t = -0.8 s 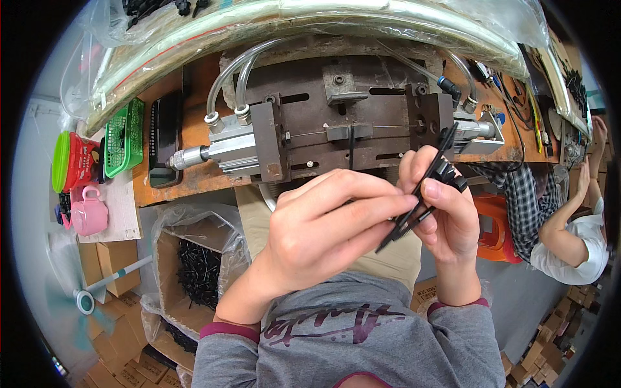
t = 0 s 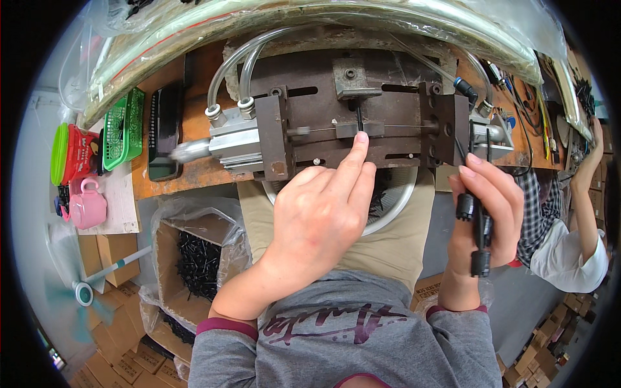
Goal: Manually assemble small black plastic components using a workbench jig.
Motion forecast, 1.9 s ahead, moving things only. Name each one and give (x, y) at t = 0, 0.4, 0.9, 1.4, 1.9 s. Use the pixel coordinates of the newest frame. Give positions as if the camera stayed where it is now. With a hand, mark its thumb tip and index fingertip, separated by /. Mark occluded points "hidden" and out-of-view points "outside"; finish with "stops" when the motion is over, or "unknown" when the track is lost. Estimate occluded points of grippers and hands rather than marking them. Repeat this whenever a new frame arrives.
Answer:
bunch of black plastic rods: (481, 209) (437, 199) (442, 195) (462, 201) (452, 190)
black plastic rod with cap: (360, 120) (359, 146) hidden hidden hidden
black plastic rod with cap: hidden (418, 184) (375, 149) (361, 118) hidden
black plastic rod with cap: hidden hidden hidden (450, 217) (375, 160)
left hand: (358, 192)/(361, 168) (394, 226)/(403, 201) (368, 210)/(377, 184) (361, 192)/(364, 168) (367, 220)/(380, 193)
right hand: (444, 182)/(461, 168) (416, 199)/(418, 167) (417, 183)/(422, 159) (428, 183)/(455, 171) (442, 174)/(445, 149)

